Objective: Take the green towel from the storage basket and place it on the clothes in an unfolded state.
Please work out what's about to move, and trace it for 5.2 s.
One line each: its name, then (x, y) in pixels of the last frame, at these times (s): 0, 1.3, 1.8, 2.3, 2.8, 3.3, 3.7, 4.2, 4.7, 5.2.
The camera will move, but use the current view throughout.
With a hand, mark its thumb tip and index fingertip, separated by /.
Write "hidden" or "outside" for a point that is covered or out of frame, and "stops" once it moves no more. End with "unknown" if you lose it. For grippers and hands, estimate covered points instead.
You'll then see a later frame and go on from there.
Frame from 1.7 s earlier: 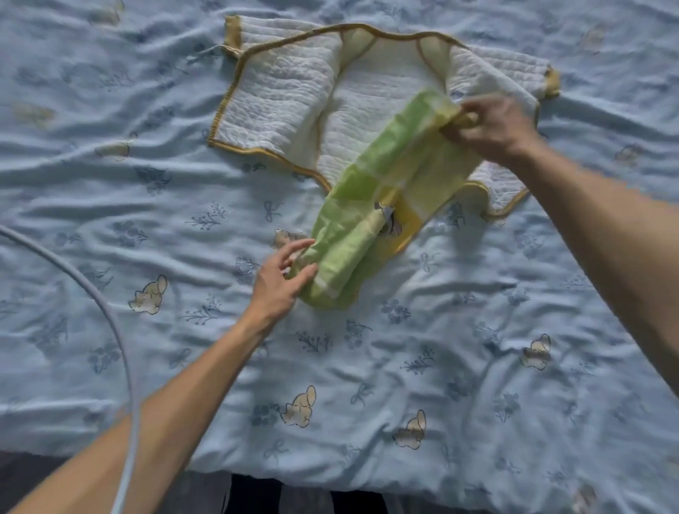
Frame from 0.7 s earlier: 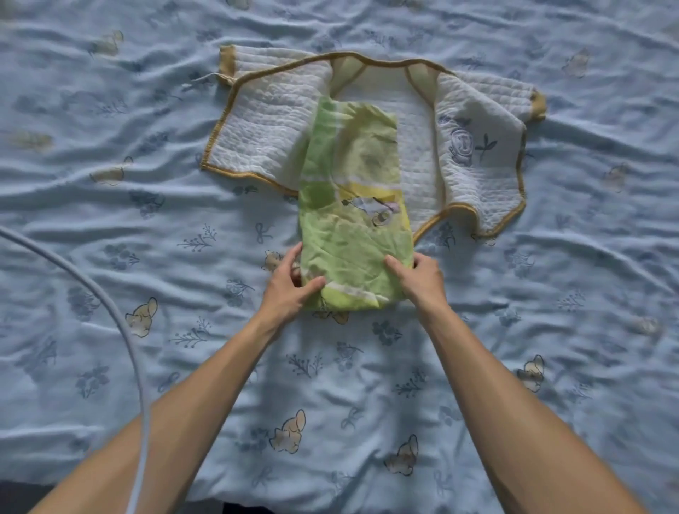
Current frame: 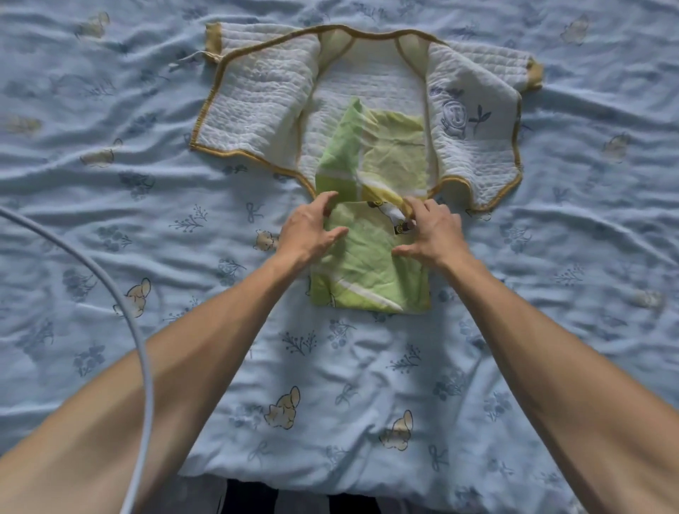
green and yellow towel: (371, 217) (370, 290) (374, 287) (382, 290) (379, 274) (369, 283) (368, 278) stops
left hand: (348, 227)/(334, 190) (338, 155)/(319, 152) (376, 129)/(365, 118) (391, 149)/(371, 143) (344, 106)/(322, 99) (348, 220)/(355, 159) (349, 222)/(349, 162) (332, 378)/(330, 313) (305, 434)/(322, 365) unknown
right hand: (391, 250)/(403, 204) (435, 323)/(432, 299) (433, 316)/(433, 300) (436, 184)/(475, 106) (424, 158)/(424, 146) (392, 220)/(386, 172) (386, 220)/(391, 167) (395, 371)/(400, 328) (405, 435)/(408, 384) unknown

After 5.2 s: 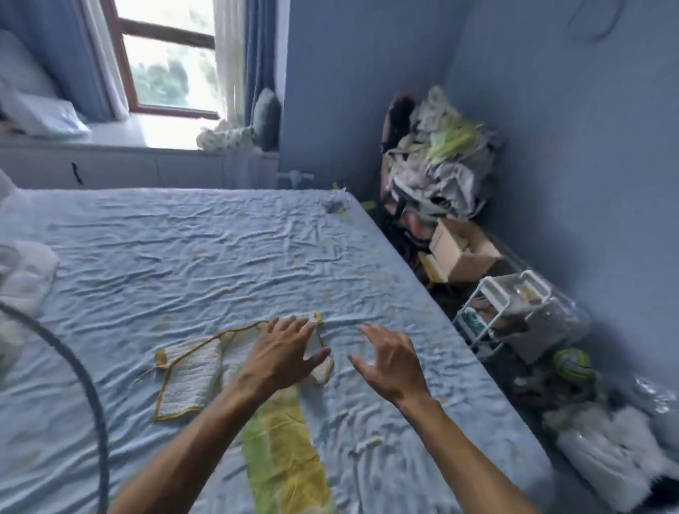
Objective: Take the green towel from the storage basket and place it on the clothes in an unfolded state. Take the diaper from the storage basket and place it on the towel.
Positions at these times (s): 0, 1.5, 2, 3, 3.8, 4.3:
left hand: (333, 347)/(316, 317) outside outside outside/(676, 189) (545, 274)/(533, 272) (529, 293)/(517, 289)

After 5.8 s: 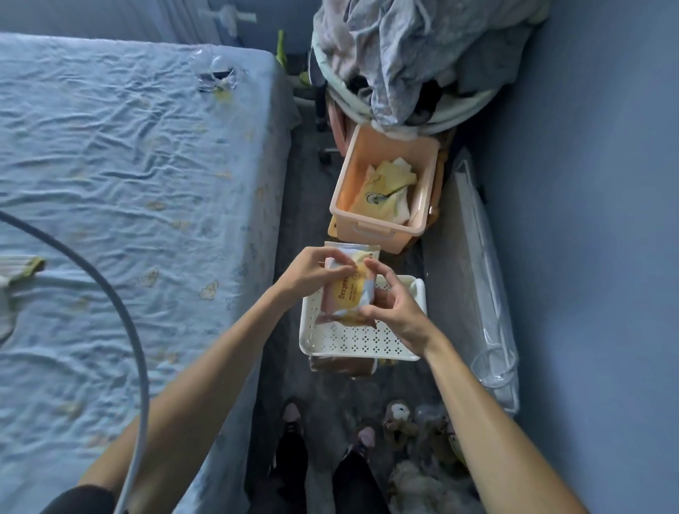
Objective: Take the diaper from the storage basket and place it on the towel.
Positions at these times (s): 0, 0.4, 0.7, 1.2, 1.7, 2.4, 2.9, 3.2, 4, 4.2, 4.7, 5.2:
small yellow diaper packet: (349, 284) (310, 314) (206, 377) outside hidden hidden outside outside outside outside outside hidden
left hand: (353, 266)/(353, 268) (308, 304)/(310, 308) (191, 391)/(186, 399) outside unknown
right hand: (356, 309)/(363, 263) (319, 340)/(320, 294) (224, 400)/(230, 341) outside unknown

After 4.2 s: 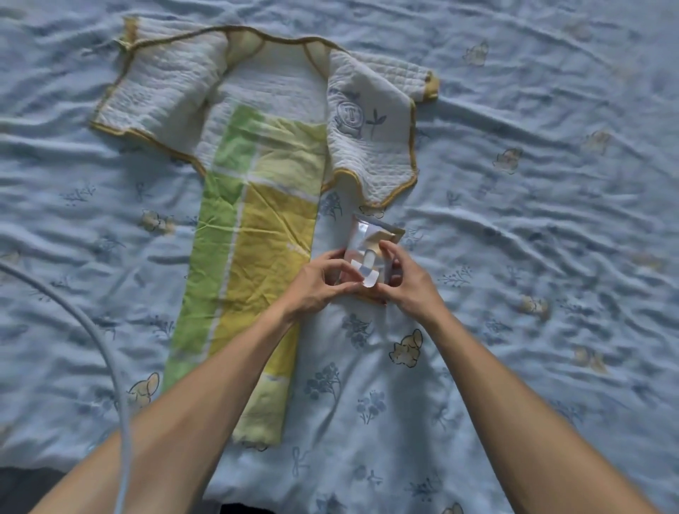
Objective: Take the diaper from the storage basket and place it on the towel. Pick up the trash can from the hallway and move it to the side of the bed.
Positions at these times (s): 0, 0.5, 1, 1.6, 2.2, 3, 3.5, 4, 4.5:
small yellow diaper packet: (371, 259) (394, 263) hidden hidden hidden hidden hidden hidden hidden
left hand: (361, 288)/(363, 279) (404, 15)/outside unknown
right hand: (374, 286)/(380, 242) (485, 74)/outside unknown

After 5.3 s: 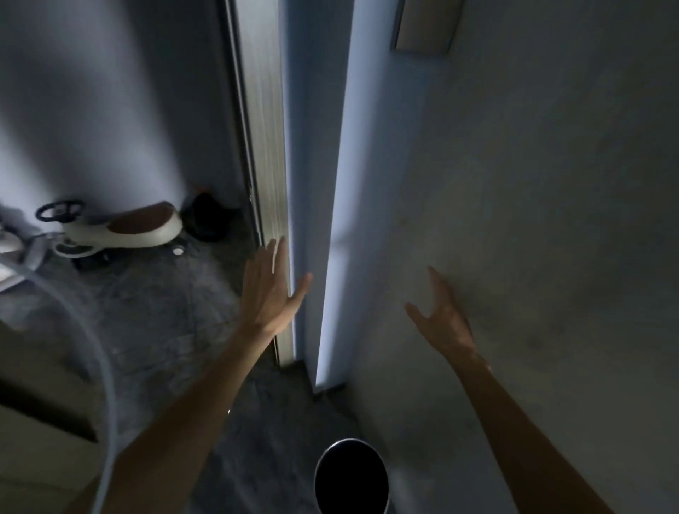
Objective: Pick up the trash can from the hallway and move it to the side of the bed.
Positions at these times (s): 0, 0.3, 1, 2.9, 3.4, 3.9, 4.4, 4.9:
left hand: (311, 272)/(280, 240) (334, 359)/(317, 329) (311, 510)/(313, 450) unknown
right hand: (406, 305)/(431, 271) (396, 396)/(418, 356) outside/(393, 470) unknown

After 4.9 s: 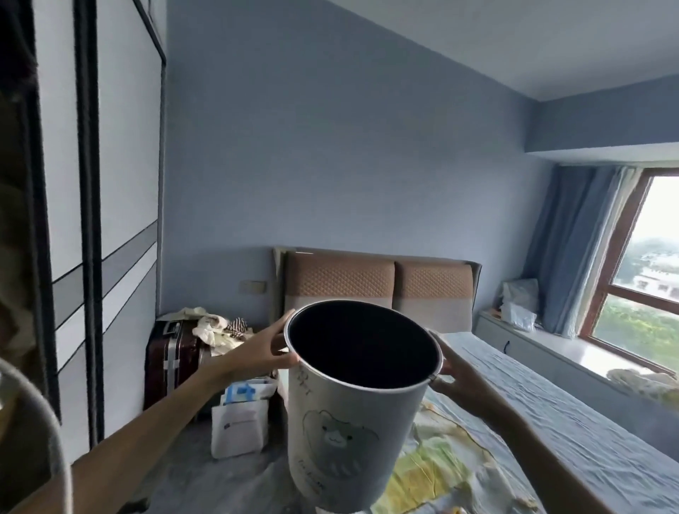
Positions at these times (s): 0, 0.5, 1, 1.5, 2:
white trash can with black interior: (358, 397) (320, 311) (279, 290) (258, 326) (249, 410)
left hand: (306, 358)/(302, 309) (294, 290)/(282, 266) (263, 279)/(255, 261) (245, 326)/(234, 312) (235, 425)/(224, 404)
right hand: (419, 382)/(424, 330) (354, 308)/(354, 278) (306, 288)/(301, 267) (278, 331)/(277, 316) (269, 414)/(270, 395)

